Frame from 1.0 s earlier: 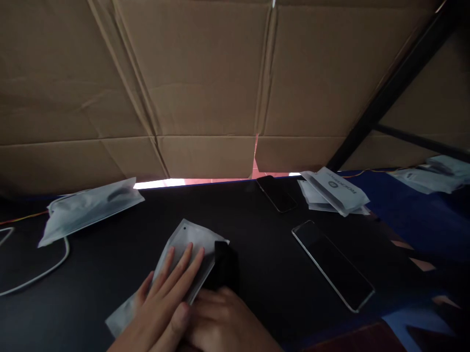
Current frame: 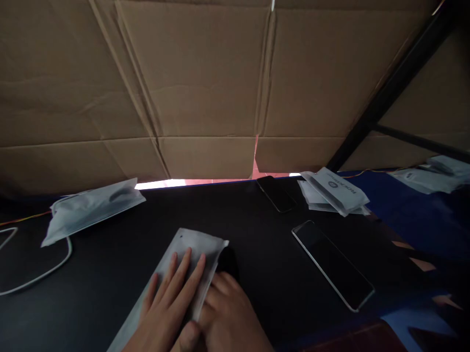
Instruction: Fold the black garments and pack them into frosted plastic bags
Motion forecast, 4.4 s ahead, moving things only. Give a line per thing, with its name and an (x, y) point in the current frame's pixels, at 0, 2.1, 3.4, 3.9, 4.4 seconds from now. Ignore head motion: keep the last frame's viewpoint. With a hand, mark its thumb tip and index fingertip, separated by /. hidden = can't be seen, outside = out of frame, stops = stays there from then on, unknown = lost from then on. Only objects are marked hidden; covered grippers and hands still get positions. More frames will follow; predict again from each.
black garment: (219, 274) (205, 297) hidden hidden hidden
frosted plastic zip bag: (176, 288) (202, 295) (209, 288) (206, 296) (203, 295)
left hand: (187, 315)/(199, 270) (209, 287)/(210, 247) (211, 226)/(211, 240) (205, 227)/(205, 240) (207, 226)/(205, 239)
right hand: (178, 315)/(172, 300) (240, 317)/(223, 304) unknown

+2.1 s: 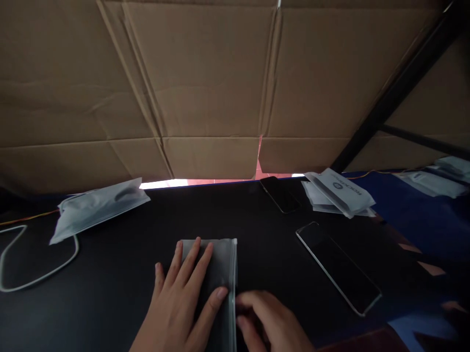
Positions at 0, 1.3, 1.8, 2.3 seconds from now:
frosted plastic zip bag: (207, 296) (213, 289) (211, 297) (207, 296)
left hand: (214, 288)/(215, 248) (215, 226)/(215, 240) (210, 227)/(209, 240) (212, 227)/(210, 240)

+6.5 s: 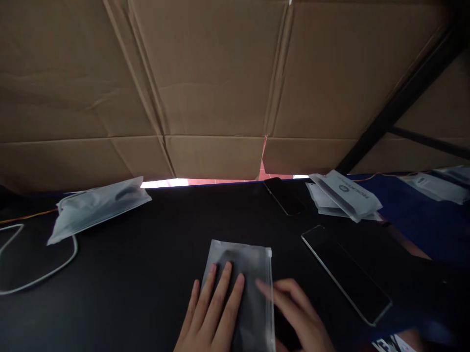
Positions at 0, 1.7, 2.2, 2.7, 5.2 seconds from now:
black garment: hidden (244, 300) (234, 298) (222, 296) (226, 298)
right hand: (267, 320)/(252, 281) (291, 292)/(281, 284) unknown

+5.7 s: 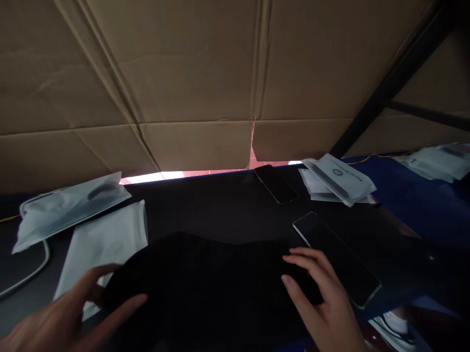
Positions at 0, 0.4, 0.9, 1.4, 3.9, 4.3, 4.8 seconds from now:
black garment: (213, 291) (216, 294) (238, 289) (233, 288) (245, 276) (245, 276) (245, 283)
frosted plastic zip bag: (101, 252) (101, 252) (101, 252) (101, 252) (169, 297) (152, 303) (169, 287)
right hand: (286, 274)/(283, 259) (290, 274)/(287, 259) (290, 275)/(287, 260) (299, 273)/(290, 260) (211, 317)/(202, 346) (209, 312)/(201, 338) (246, 340)/(230, 311)

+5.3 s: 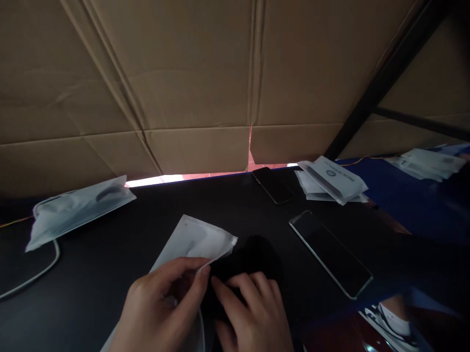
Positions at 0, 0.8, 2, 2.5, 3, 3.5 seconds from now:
black garment: (246, 274) (232, 273) (220, 286) hidden hidden hidden
frosted plastic zip bag: (184, 274) (189, 279) (212, 286) (213, 286) stops
left hand: (209, 271)/(209, 263) (189, 300)/(201, 257) (217, 319)/(218, 258) (217, 254)/(228, 232) (224, 235)/(230, 239) (225, 231)/(231, 247)
right hand: (212, 300)/(212, 278) (199, 324)/(207, 304) (218, 329)/(203, 319) (256, 254)/(245, 247) (237, 237)/(232, 235) (234, 244)/(235, 258)

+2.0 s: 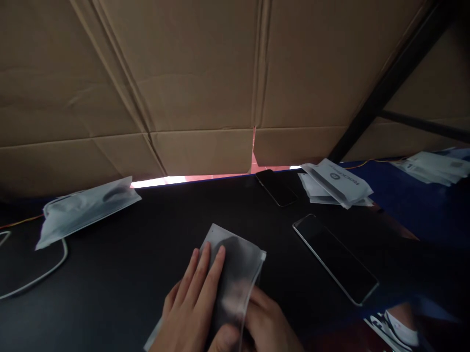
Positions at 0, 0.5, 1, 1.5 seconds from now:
left hand: (221, 322)/(222, 260) (221, 256)/(232, 235) (228, 237)/(233, 241) (229, 234)/(235, 249)
right hand: (222, 332)/(207, 321) (260, 257)/(249, 249) (240, 240)/(236, 238) (238, 246)/(238, 261)

